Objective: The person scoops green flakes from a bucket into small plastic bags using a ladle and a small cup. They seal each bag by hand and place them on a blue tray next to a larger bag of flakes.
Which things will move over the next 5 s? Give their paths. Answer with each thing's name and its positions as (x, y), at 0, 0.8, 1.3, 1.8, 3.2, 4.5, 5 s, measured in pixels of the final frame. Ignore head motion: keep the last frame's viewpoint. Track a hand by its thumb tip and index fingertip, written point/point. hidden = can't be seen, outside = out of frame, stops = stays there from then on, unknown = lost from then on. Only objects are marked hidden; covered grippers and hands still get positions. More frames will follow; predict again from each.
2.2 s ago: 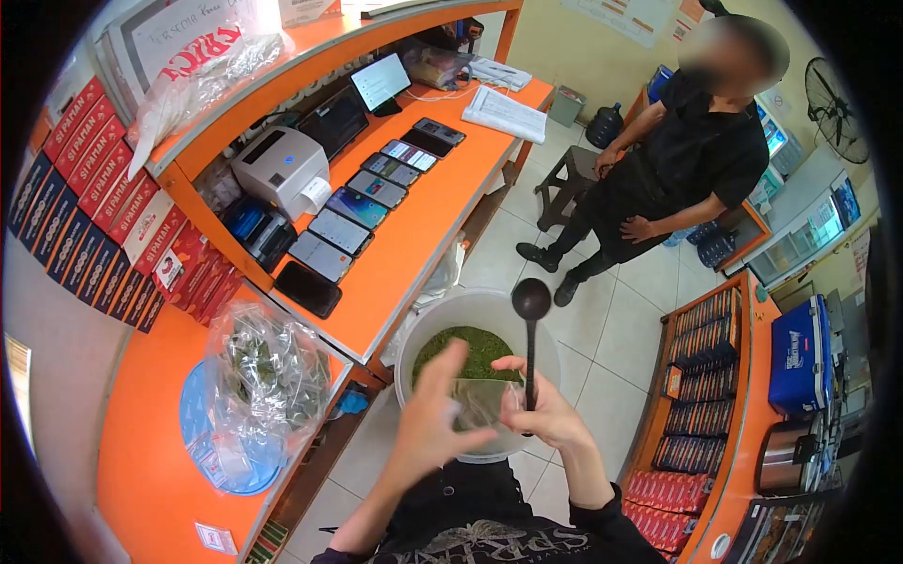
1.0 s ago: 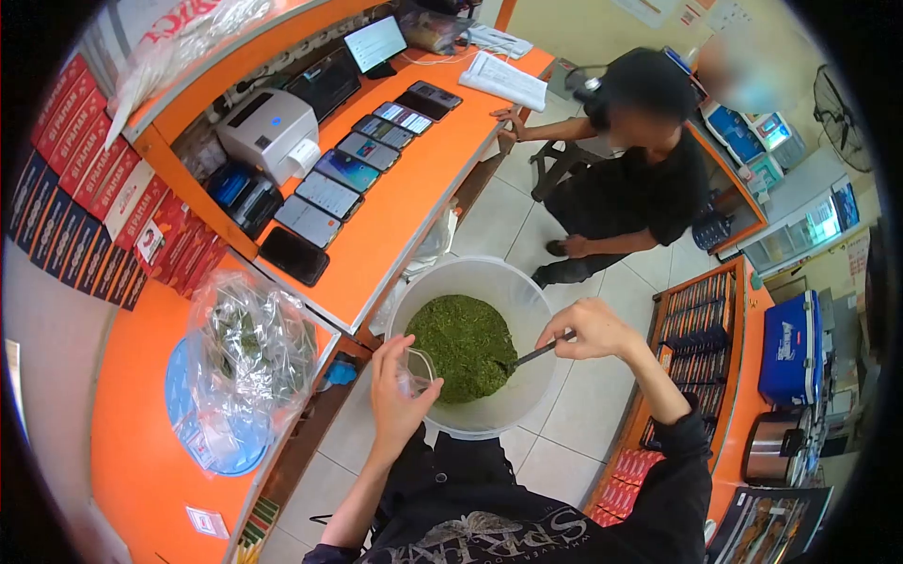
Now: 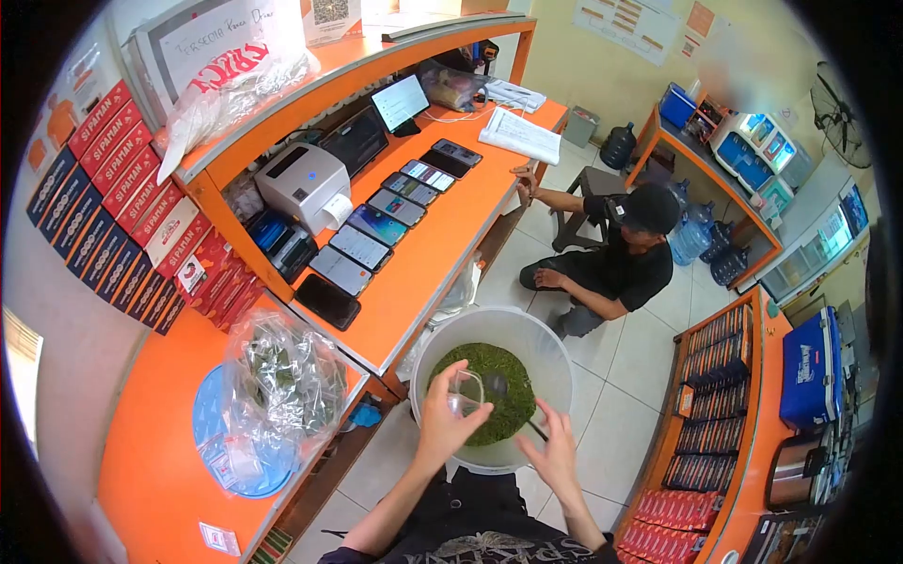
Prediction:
black ladle: (519, 409) (304, 432) (327, 413) (444, 372) (463, 396) (520, 418) (537, 412)
small clear zip bag: (467, 393) (312, 461) hidden hidden hidden hidden hidden
small clear zip bag: hidden hidden hidden hidden (449, 415) (376, 460) (433, 424)
bunch of empty zip bags: hidden (299, 480) (322, 448) (389, 434) (440, 437) (365, 475) (424, 438)
left hand: (490, 410)/(463, 367) (298, 463)/(287, 451) (311, 433)/(295, 421) (414, 422)/(397, 411) (472, 428)/(462, 433) (334, 433)/(366, 422) (447, 429)/(424, 395)
right hand: (527, 439)/(535, 421) (308, 435)/(298, 421) (332, 430)/(331, 420) (435, 425)/(441, 419) (486, 413)/(495, 401) (529, 407)/(525, 410) (572, 398)/(555, 399)

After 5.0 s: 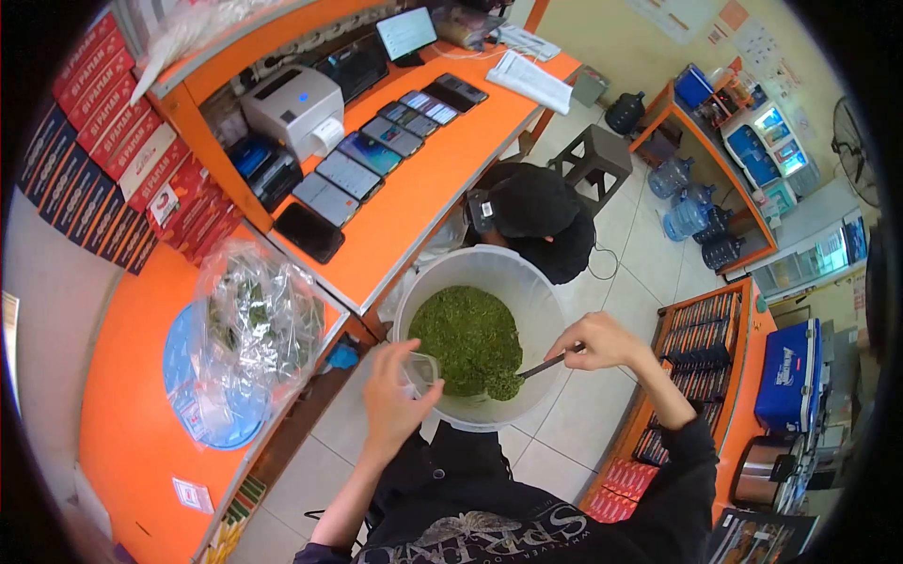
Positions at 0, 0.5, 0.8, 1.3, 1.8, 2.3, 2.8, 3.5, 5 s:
black ladle: (533, 369) (528, 360) (542, 394) (584, 365) (392, 390) (291, 395) (467, 334) (497, 348) (544, 454)
small clear zip bag: (420, 375) (478, 357) (469, 355) (498, 397) (364, 431) hidden hidden hidden hidden
small clear zip bag: hidden hidden hidden hidden hidden hidden hidden (437, 361) (500, 382)
bunch of empty zip bags: (409, 391) (464, 368) (452, 368) (457, 399) (326, 446) (307, 424) (386, 396) (315, 382) (488, 452)
left hand: (436, 381)/(412, 341) (491, 371)/(483, 332) (486, 369)/(472, 327) (500, 387)/(493, 372) (338, 426)/(332, 411) (277, 407)/(264, 393) (417, 378)/(400, 371) (381, 368)/(356, 354) (513, 435)/(493, 439)
right hand: (573, 358)/(554, 357) (572, 384)/(551, 363) (554, 428)/(554, 404) (516, 390)/(519, 380) (360, 415)/(374, 416) (304, 411)/(302, 393) (455, 383)/(458, 368) (469, 372)/(467, 365) (522, 416)/(537, 415)

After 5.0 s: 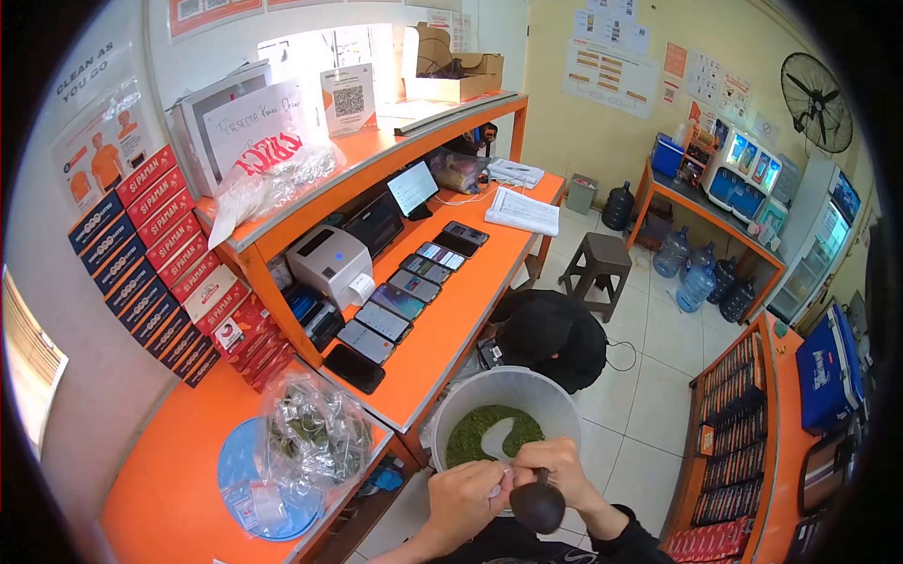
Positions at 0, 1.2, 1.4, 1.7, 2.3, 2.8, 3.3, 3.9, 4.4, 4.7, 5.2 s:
black ladle: (540, 489) (517, 445) (522, 458) (543, 464) (538, 433) (567, 442) (561, 446) (423, 462) (351, 471) (415, 463) (542, 431)
small clear zip bag: (498, 441) (424, 451) (409, 466) (395, 486) (483, 454) (507, 441) (520, 461) (398, 481) hidden hidden hidden
bunch of empty zip bags: (495, 489) (416, 471) (406, 483) (389, 496) (475, 465) (493, 452) (492, 467) (373, 498) (360, 491) (408, 471) (423, 457)
left hand: (512, 476)/(497, 479) (443, 462)/(420, 429) (390, 446)/(399, 439) (359, 464)/(381, 452) (496, 463)/(484, 430) (517, 452)/(506, 413) (528, 466)/(508, 432) (378, 477)/(377, 474) (333, 471)/(327, 459) (423, 450)/(397, 441) (455, 454)/(441, 452)
right hand: (519, 464)/(529, 462) (539, 447)/(537, 439) (536, 455)/(536, 456) (554, 453)/(550, 457) (574, 428)/(557, 425) (589, 476)/(577, 455) (524, 458)/(529, 452) (398, 473)/(402, 468) (360, 477)/(363, 463) (436, 465)/(435, 459) (504, 446)/(504, 444)

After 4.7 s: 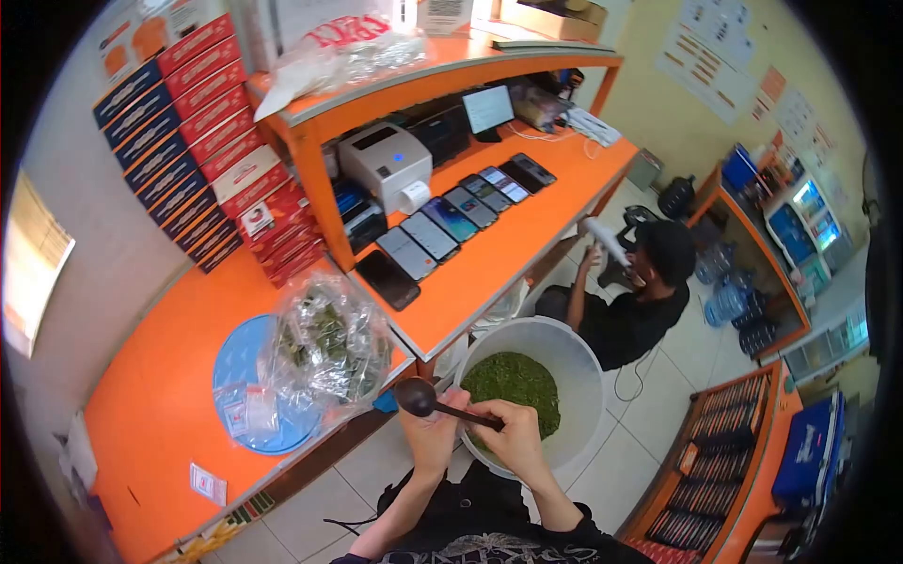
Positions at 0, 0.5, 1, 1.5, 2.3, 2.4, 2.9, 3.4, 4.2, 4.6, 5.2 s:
black ladle: (449, 410) (590, 407) (529, 433) (540, 385) (553, 365) (510, 438) (558, 427) (596, 395) (597, 410) (620, 421) (318, 312)
small clear zip bag: hidden (525, 394) (537, 409) (534, 411) (460, 399) (463, 398) (417, 410) (536, 406) (567, 413) (541, 429) (318, 357)
bunch of empty zip bags: (439, 417) (458, 403) (501, 425) (547, 446) (448, 419) (451, 421) (418, 435) (522, 411) (549, 420) (507, 415) (315, 446)
left hand: (462, 397)/(434, 380) (493, 408)/(478, 403) (543, 444)/(540, 437) (559, 439)/(551, 436) (489, 417)/(475, 375) (468, 403)/(457, 369) (402, 389)/(424, 380) (543, 420)/(545, 380) (576, 431)/(568, 384) (539, 408)/(538, 406) (287, 435)/(282, 415)
right hand: (472, 417)/(472, 409) (548, 413)/(547, 410) (544, 444)/(544, 442) (562, 416)/(576, 394) (560, 405)/(563, 387) (533, 424)/(527, 417) (574, 419)/(568, 420) (635, 403)/(620, 393) (570, 439)/(590, 423) (564, 417)/(561, 416) (330, 343)/(325, 325)

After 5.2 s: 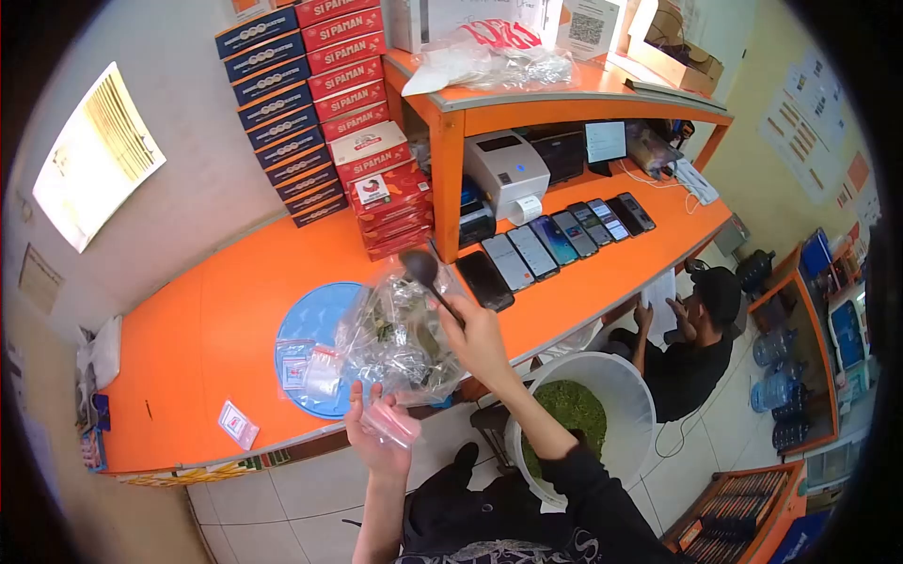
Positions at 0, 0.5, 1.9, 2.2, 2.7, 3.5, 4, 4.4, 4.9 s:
black ladle: (440, 296) (560, 382) (638, 392) (689, 402) (550, 464) (587, 442) (587, 477) (643, 444) (566, 442)
small clear zip bag: hidden hidden (626, 422) (622, 434) (544, 397) (533, 409) (513, 406) (576, 428) (525, 440)
bunch of empty zip bags: (391, 423) (502, 408) (593, 435) (581, 412) (532, 399) (531, 428) (503, 416) (561, 433) (513, 444)
left hand: (367, 405)/(364, 385) (525, 410)/(514, 393) (608, 432)/(604, 418) (613, 429)/(608, 384) (551, 403)/(541, 371) (519, 374)/(544, 376) (537, 418)/(514, 377) (576, 443)/(586, 405) (538, 458)/(534, 424)
right hand: (444, 329)/(443, 310) (541, 416)/(541, 415) (628, 427)/(643, 407) (635, 448)/(649, 407) (574, 462)/(568, 459) (597, 452)/(596, 451) (612, 473)/(602, 472) (674, 454)/(661, 443) (570, 452)/(570, 447)

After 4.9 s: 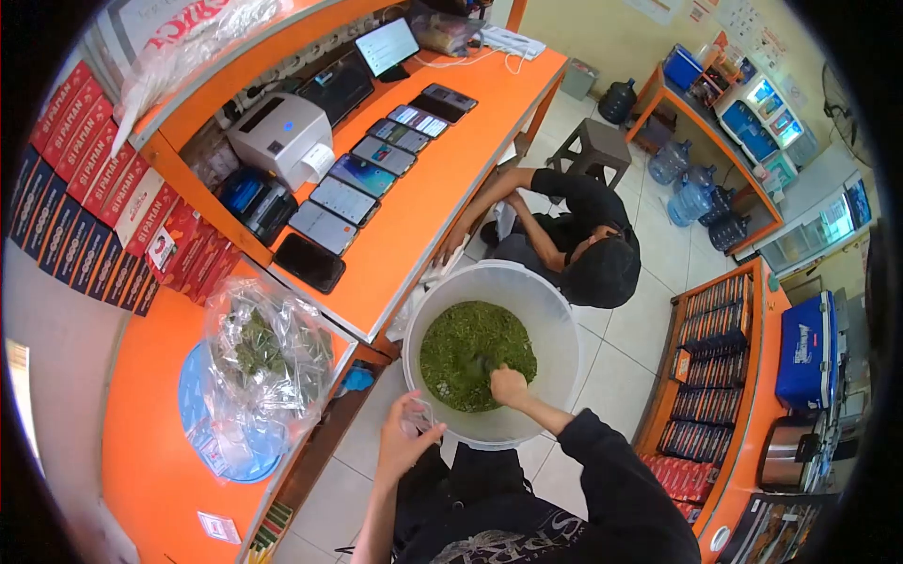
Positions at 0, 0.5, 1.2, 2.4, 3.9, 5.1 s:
black ladle: (490, 367) (488, 324) (474, 396) (540, 377) (258, 356) (516, 394)
small clear zip bag: (419, 416) (425, 421) (423, 424) (491, 370) (271, 424) hidden
bunch of empty zip bags: (409, 427) (417, 431) (415, 433) (472, 378) (282, 480) (445, 421)
left hand: (443, 428)/(420, 394) (444, 430)/(424, 402) (443, 426)/(417, 396) (505, 382)/(491, 337) (241, 465)/(247, 449) (486, 415)/(480, 407)
right hand: (499, 375)/(497, 370) (488, 353)/(485, 335) (489, 399)/(473, 394) (580, 414)/(567, 390) (263, 401)/(273, 382) (493, 418)/(500, 418)

